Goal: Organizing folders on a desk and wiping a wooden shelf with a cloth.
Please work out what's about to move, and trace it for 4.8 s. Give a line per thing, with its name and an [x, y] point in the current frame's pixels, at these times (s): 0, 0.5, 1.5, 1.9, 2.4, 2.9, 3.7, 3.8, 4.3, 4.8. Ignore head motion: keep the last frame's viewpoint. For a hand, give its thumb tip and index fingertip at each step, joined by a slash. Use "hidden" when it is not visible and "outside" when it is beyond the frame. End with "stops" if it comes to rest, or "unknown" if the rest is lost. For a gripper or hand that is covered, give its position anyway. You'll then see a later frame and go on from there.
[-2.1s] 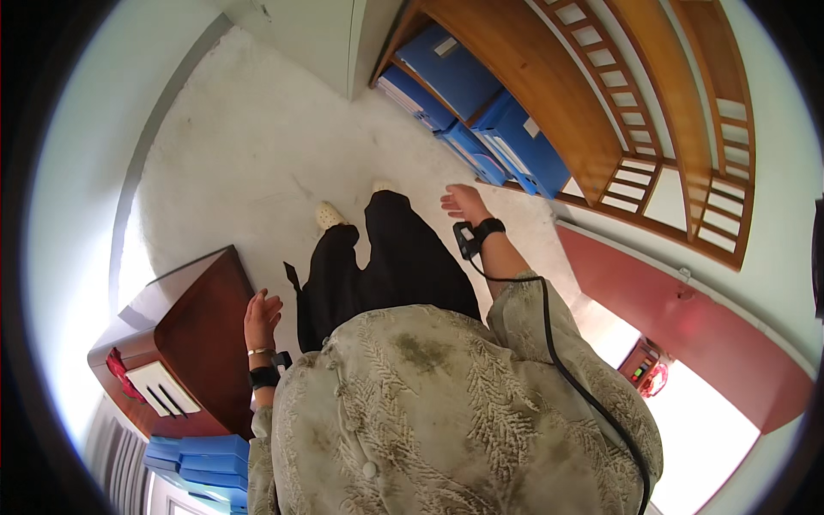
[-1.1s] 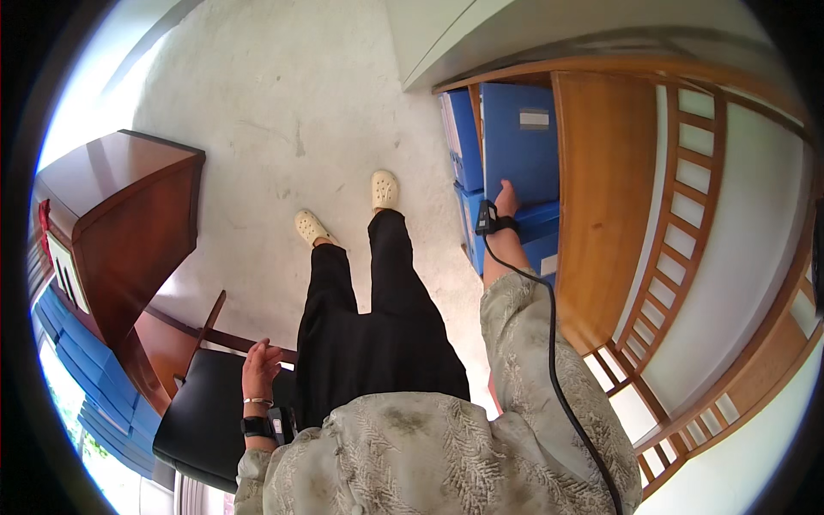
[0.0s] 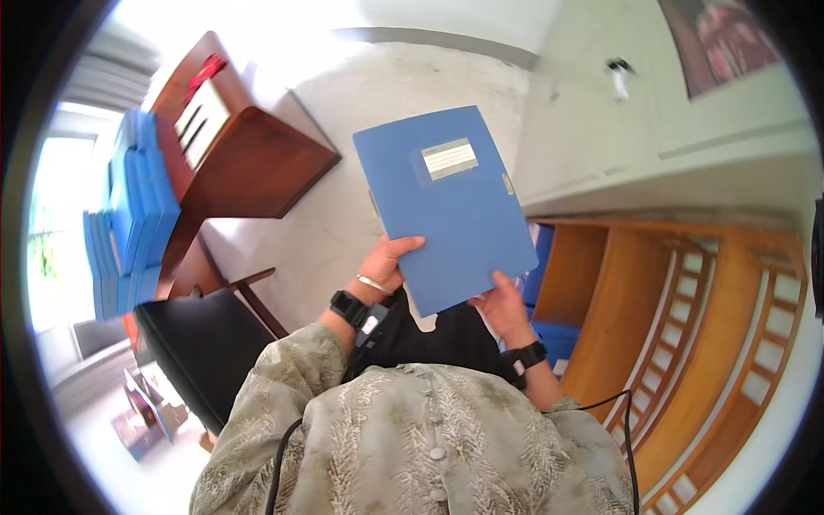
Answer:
blue file box with white label: [444, 209] [233, 214] [114, 238] [117, 229] [123, 218] [123, 218] hidden hidden hidden hidden
stack of blue file boxes: [556, 345] [556, 345] [556, 345] [556, 345] [556, 345] [556, 345] [556, 345] [556, 345] [546, 360] [546, 368]
left hand: [422, 236]/[428, 222] [215, 262]/[237, 238] [132, 255]/[138, 248] [129, 242]/[138, 242] [198, 205]/[209, 205] [331, 209]/[340, 214] [465, 370]/[468, 365] [476, 372]/[479, 366] [509, 382]/[515, 378] [512, 373]/[510, 375]
right hand: [493, 270]/[479, 263] [323, 239]/[320, 215] [238, 207]/[241, 205] [328, 215]/[327, 212] [377, 240]/[375, 238] [449, 378]/[449, 374] [523, 382]/[535, 377] [528, 381]/[540, 377] [526, 385]/[541, 382] [520, 385]/[535, 380]

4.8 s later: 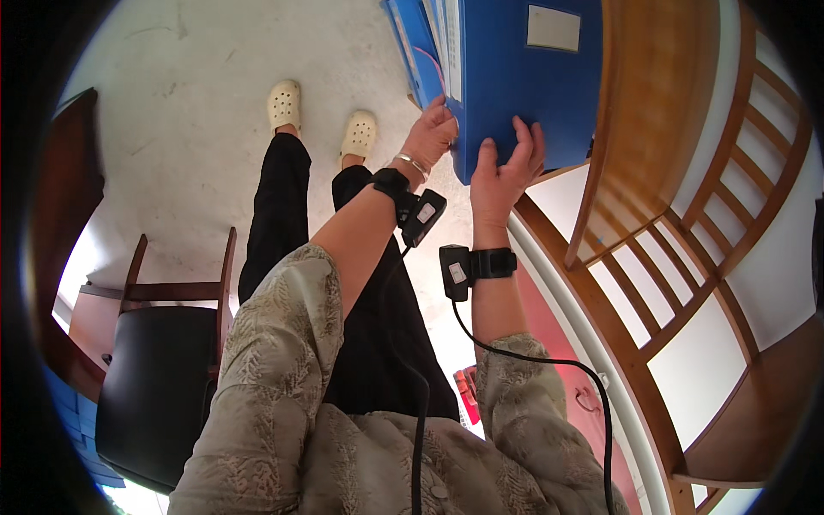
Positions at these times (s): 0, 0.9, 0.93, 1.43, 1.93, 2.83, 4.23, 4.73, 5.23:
stack of blue file boxes: [528, 80] [486, 66] [480, 64] [439, 47] [436, 49] [356, 117] hidden hidden hidden
left hand: [461, 120]/[459, 126] [402, 75]/[409, 74] [385, 67]/[397, 70] outside outside [207, 152]/[259, 138] unknown
right hand: [490, 137]/[516, 116] [508, 125]/[543, 107] [508, 122]/[547, 106] [513, 91]/[506, 89] [534, 95]/[507, 81] [476, 178]/[434, 162] unknown

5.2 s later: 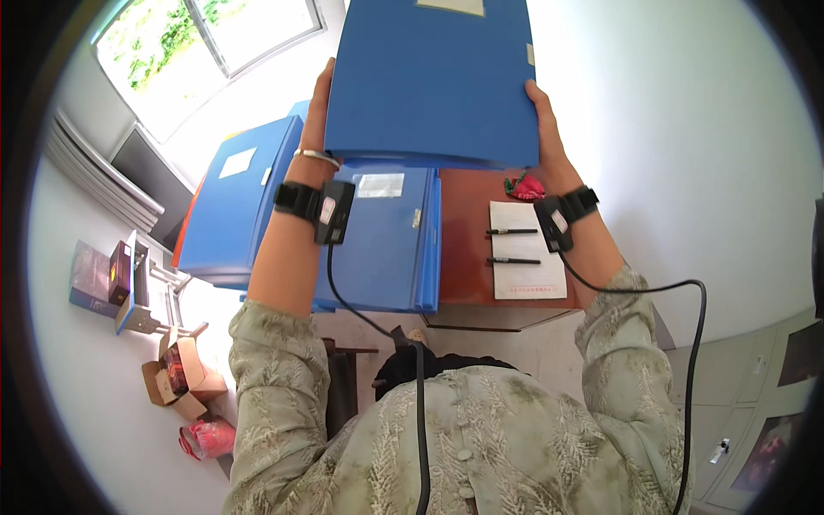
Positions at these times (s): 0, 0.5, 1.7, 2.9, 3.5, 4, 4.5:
stack of blue file boxes: [433, 71] [410, 73] [394, 94] [362, 71] stops
left hand: [336, 63]/[367, 65] [330, 68]/[352, 66] [314, 120]/[327, 117] [473, 308]/[467, 316] [415, 387]/[419, 393] [446, 424]/[448, 426] [513, 472]/[511, 470]
right hand: [531, 80]/[496, 89] [460, 51]/[439, 73] [432, 82]/[423, 99] [549, 451]/[539, 454] [523, 510]/[515, 514] outside outside

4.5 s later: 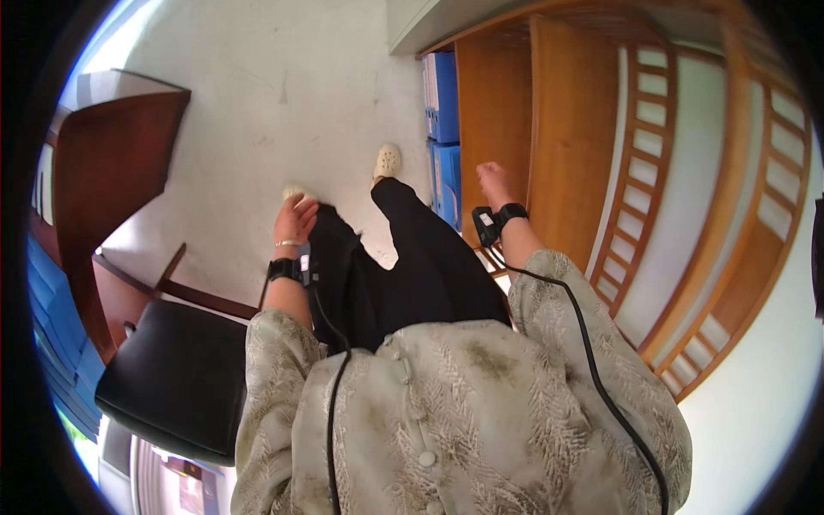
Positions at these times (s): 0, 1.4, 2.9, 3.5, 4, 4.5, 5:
light blue file box with white label: [444, 97] [447, 103] [324, 146] [173, 160] hidden hidden hidden
left hand: [271, 196]/[281, 191] [437, 120]/[422, 119] [285, 217]/[294, 211] [181, 300]/[189, 249] [113, 382]/[102, 309] unknown
right hand: [458, 156]/[456, 160] [465, 96]/[477, 85] [394, 156]/[386, 144] [297, 135]/[294, 86] [96, 340]/[71, 231] [142, 288]/[134, 270] [351, 168]/[343, 159]

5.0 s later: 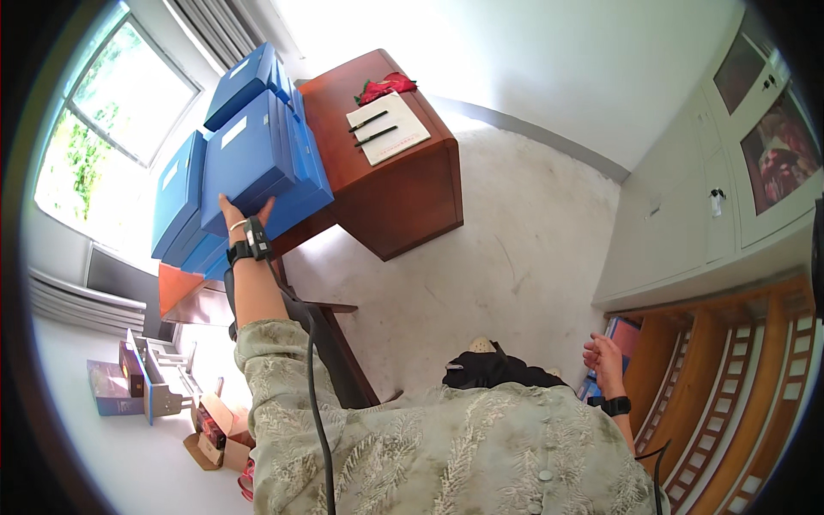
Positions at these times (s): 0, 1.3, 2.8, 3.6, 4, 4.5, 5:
light blue file box with white label: [245, 158] [301, 138] stops
blue file box with pink sheet: [622, 345] [622, 345] [622, 345] [615, 308] [618, 306] [592, 292] [631, 244]
left hand: [216, 195]/[237, 196] [519, 304]/[516, 310] [589, 353]/[571, 345] [591, 349]/[576, 346] [589, 345]/[576, 345] [542, 330]/[537, 328] [526, 323]/[517, 313]
right hand: [595, 336]/[589, 331] [595, 370]/[590, 369] [641, 335]/[651, 329] [639, 334]/[649, 330] [640, 334]/[650, 330] [641, 332]/[652, 327] [595, 315]/[587, 311]

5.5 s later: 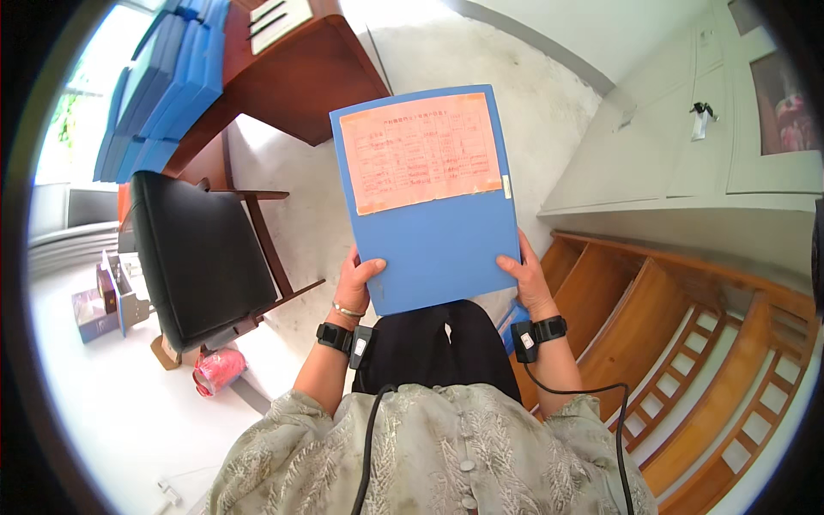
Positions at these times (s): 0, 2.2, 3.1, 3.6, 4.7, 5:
blue file box with pink sheet: [429, 200] [133, 61] [129, 66] [133, 63] [140, 65] [140, 65]
left hand: [381, 260]/[384, 236] [130, 125]/[122, 129] [122, 130]/[118, 136] [120, 123]/[115, 133] [294, 90]/[305, 86] [354, 135]/[365, 139]
right hand: [500, 255]/[504, 219] [187, 30]/[202, 23] [181, 69]/[185, 30] [171, 70]/[186, 36] [380, 225]/[399, 217] [419, 290]/[437, 285]

